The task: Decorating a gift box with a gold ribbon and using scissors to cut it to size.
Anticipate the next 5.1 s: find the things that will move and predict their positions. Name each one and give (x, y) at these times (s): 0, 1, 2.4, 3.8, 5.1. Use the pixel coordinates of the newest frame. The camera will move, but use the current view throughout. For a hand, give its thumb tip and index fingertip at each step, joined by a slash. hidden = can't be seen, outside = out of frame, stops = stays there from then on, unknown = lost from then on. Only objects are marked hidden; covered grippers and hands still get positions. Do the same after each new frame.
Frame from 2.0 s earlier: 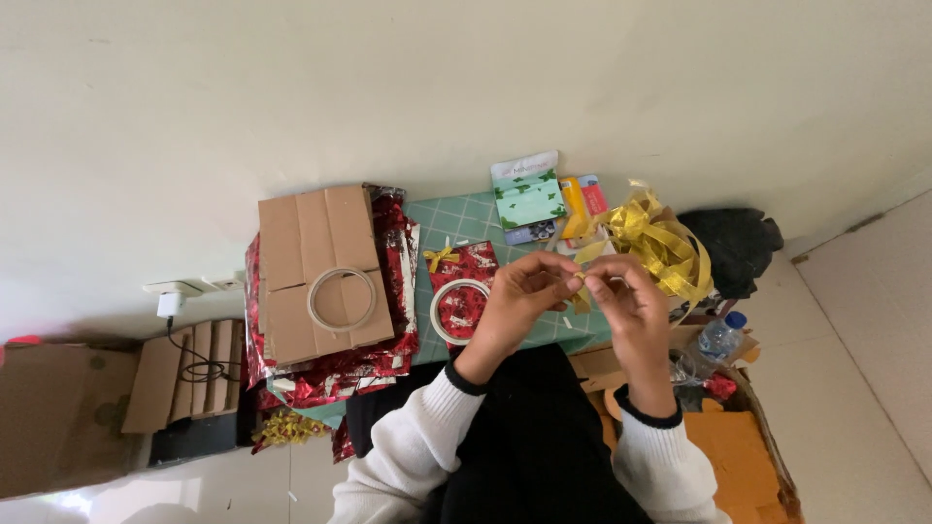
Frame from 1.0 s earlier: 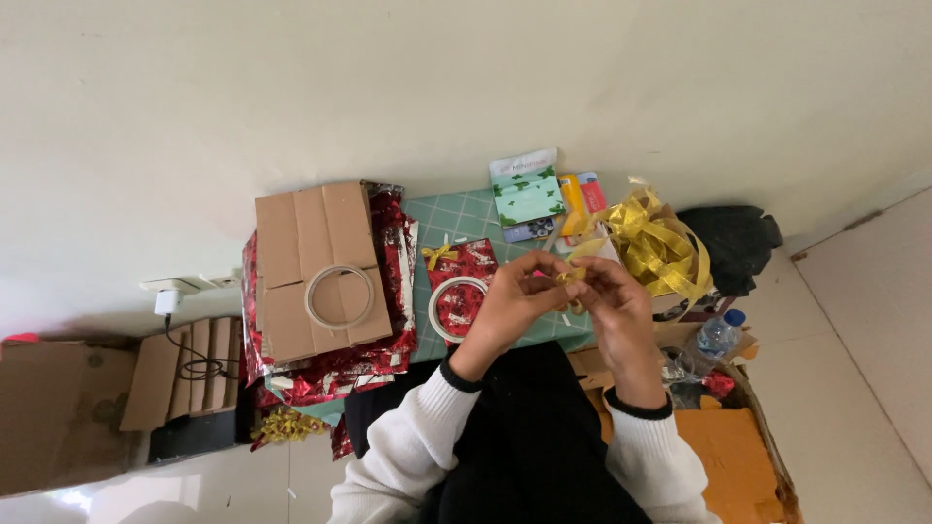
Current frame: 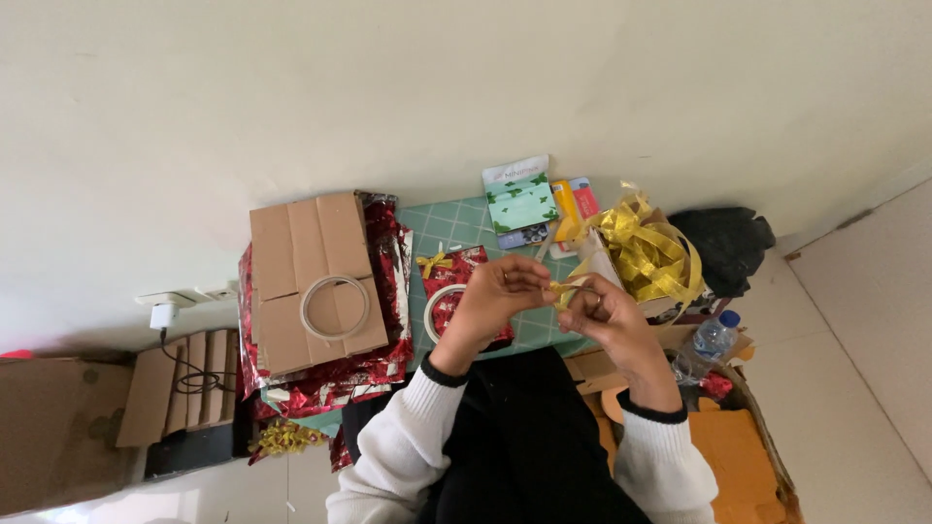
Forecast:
small gold ribbon bow: (564, 293) (556, 278) (566, 283) (566, 256) (567, 287)
left hand: (557, 302)/(548, 275) (567, 292)/(563, 269) (547, 259)/(562, 272) (559, 271)/(551, 252) (559, 291)/(559, 257)
right hand: (559, 319)/(565, 289) (572, 273)/(572, 276) (588, 276)/(585, 281) (576, 272)/(583, 262) (571, 288)/(571, 285)

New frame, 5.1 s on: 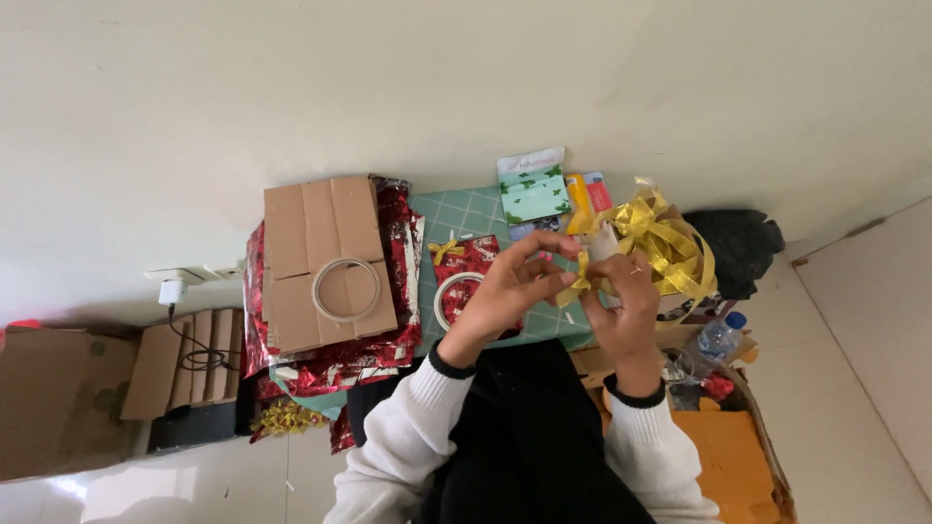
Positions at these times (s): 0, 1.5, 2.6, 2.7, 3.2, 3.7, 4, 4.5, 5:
small gold ribbon bow: (581, 277) (563, 266) (549, 288) (544, 291) (531, 309) (525, 320) (524, 319) (519, 282) (526, 261)
pink-handled scissors: (555, 247) (555, 247) (555, 247) (555, 247) (547, 253) (543, 272) (546, 261) (577, 244) (556, 350)
left hand: (574, 279)/(575, 246) (565, 252)/(551, 245) (541, 297)/(548, 264) (539, 295)/(542, 267) (532, 304)/(537, 301) (530, 311)/(534, 307) (527, 312)/(534, 308) (508, 284)/(526, 273) (519, 264)/(535, 244)
right hand: (584, 278)/(584, 275) (560, 271)/(570, 267) (557, 284)/(559, 288) (556, 284)/(557, 291) (532, 270)/(550, 275) (535, 283)/(562, 275) (549, 262)/(549, 265) (571, 266)/(584, 236) (543, 396)/(538, 327)

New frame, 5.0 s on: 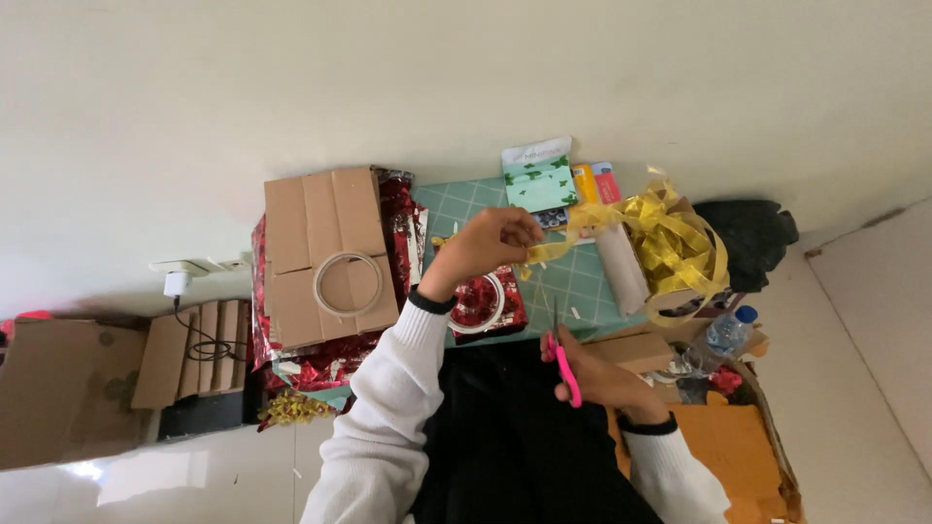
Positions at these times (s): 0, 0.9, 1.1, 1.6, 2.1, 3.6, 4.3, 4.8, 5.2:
small gold ribbon bow: (532, 256) (545, 267) (546, 267) (544, 267) (548, 266) (525, 262) (528, 261) (524, 243) (494, 227)
pink-handled scissors: (561, 349) (562, 302) (561, 301) (562, 298) (561, 302) (558, 281) (539, 278) stops
left hand: (524, 259)/(541, 239) (538, 267)/(550, 242) (539, 266)/(551, 243) (536, 263)/(547, 240) (542, 267)/(549, 242) (531, 259)/(524, 238) (530, 242)/(528, 239) (527, 253)/(520, 235) (440, 239)/(438, 229)
right hand: (546, 393)/(542, 322) (533, 333)/(545, 321) (535, 332)/(546, 323) (534, 330)/(550, 325) (534, 332)/(543, 317) (560, 291)/(574, 292) (527, 269)/(532, 252) (529, 253)/(533, 237) (498, 230)/(503, 226)

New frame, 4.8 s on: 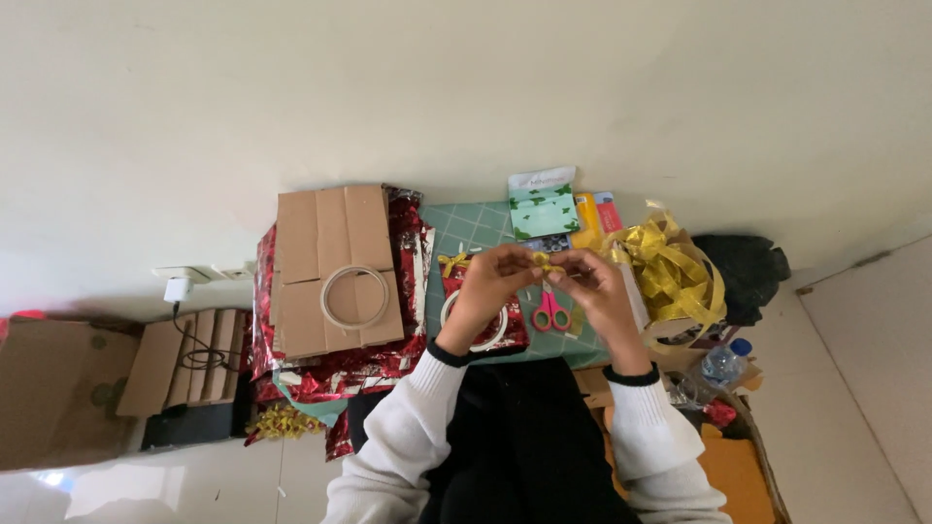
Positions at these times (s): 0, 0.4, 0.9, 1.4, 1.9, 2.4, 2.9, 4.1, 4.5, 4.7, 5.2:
small gold ribbon bow: (543, 265) (511, 248) (483, 251) (490, 251) (489, 248) (490, 249) (495, 249) (488, 250) (489, 252) (492, 253) (497, 251)
pink-handled scissors: (549, 298) (549, 298) (549, 298) (549, 298) (549, 298) (549, 298) (549, 298) (555, 287) (556, 271) (560, 271) (538, 276)
left hand: (544, 275)/(537, 258) (457, 257)/(456, 247) (470, 261)/(476, 254) (487, 263)/(489, 256) (487, 252)/(486, 252) (486, 254)/(487, 252) (484, 249)/(487, 250) (468, 253)/(472, 250) (474, 265)/(487, 264) (480, 271)/(485, 268) (489, 260)/(488, 255)
right hand: (546, 275)/(550, 260) (514, 251)/(518, 247) (497, 249)/(498, 244) (495, 256)/(496, 248) (495, 250)/(495, 248) (494, 252)/(495, 248) (499, 253)/(497, 251) (556, 306)/(565, 297) (557, 299)/(554, 278) (553, 305)/(562, 275) (556, 308)/(548, 273)

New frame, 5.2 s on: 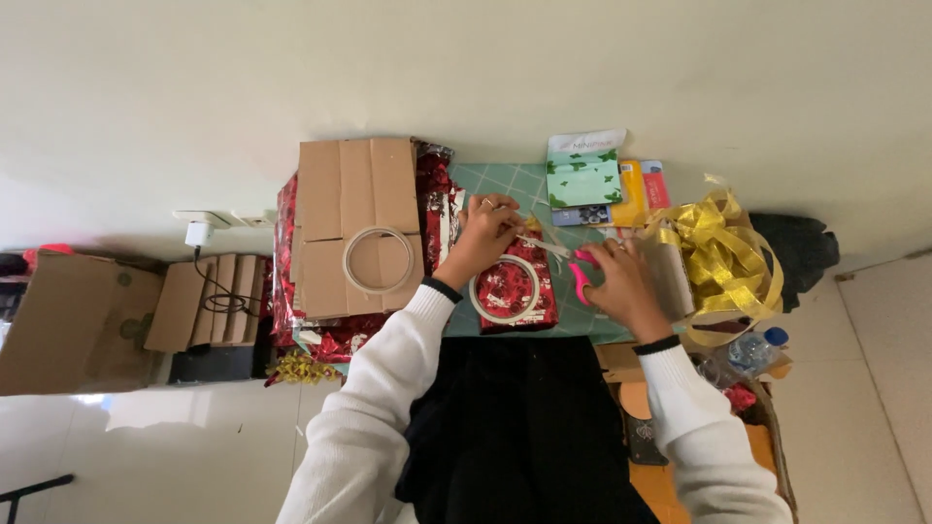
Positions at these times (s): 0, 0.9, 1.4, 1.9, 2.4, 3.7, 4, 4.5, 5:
pink-handled scissors: (569, 255) (549, 249) (549, 249) (574, 250) (572, 254) (561, 244) stops
left hand: (520, 234)/(518, 229) (518, 231)/(519, 227) (520, 231)/(515, 229) (523, 237)/(520, 228) (538, 230)/(536, 224) stops
right hand: (585, 290)/(580, 253) (570, 281)/(559, 251) (573, 281)/(560, 252) (563, 278)/(574, 251) (570, 294)/(570, 257) (570, 281)/(566, 256) (569, 278)/(563, 251) stops

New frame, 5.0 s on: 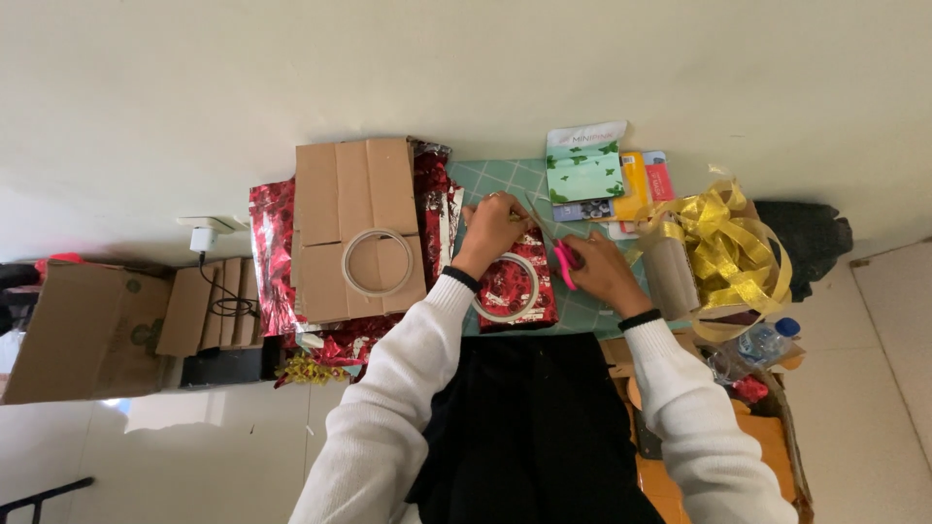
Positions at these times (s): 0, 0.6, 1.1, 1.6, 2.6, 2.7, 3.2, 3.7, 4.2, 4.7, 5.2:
pink-handled scissors: (556, 245) (563, 251) (578, 253) (552, 269) stops
white tape roll: (504, 287) (504, 287) (504, 287) (504, 287) (504, 287) (494, 286) (516, 291) (515, 296) (518, 299) (525, 301) (527, 298)
left hand: (529, 225)/(523, 223) (534, 229)/(523, 224) (507, 245)/(526, 231) (468, 249)/(487, 221) (465, 267)/(484, 243) (467, 280)/(472, 255) (497, 294)/(494, 275) (511, 307)/(513, 298) (525, 316)/(520, 303) (511, 317)/(512, 301) (502, 318)/(491, 306)
right hand: (568, 275)/(558, 247) (580, 271)/(568, 254) (584, 269)/(594, 256) (579, 258)/(568, 244) (556, 262)/(536, 231) (550, 267)/(538, 247) (529, 280)/(533, 264) (523, 306)/(515, 289) (527, 307)/(527, 293) (528, 312)/(546, 297) (519, 325)/(529, 344)

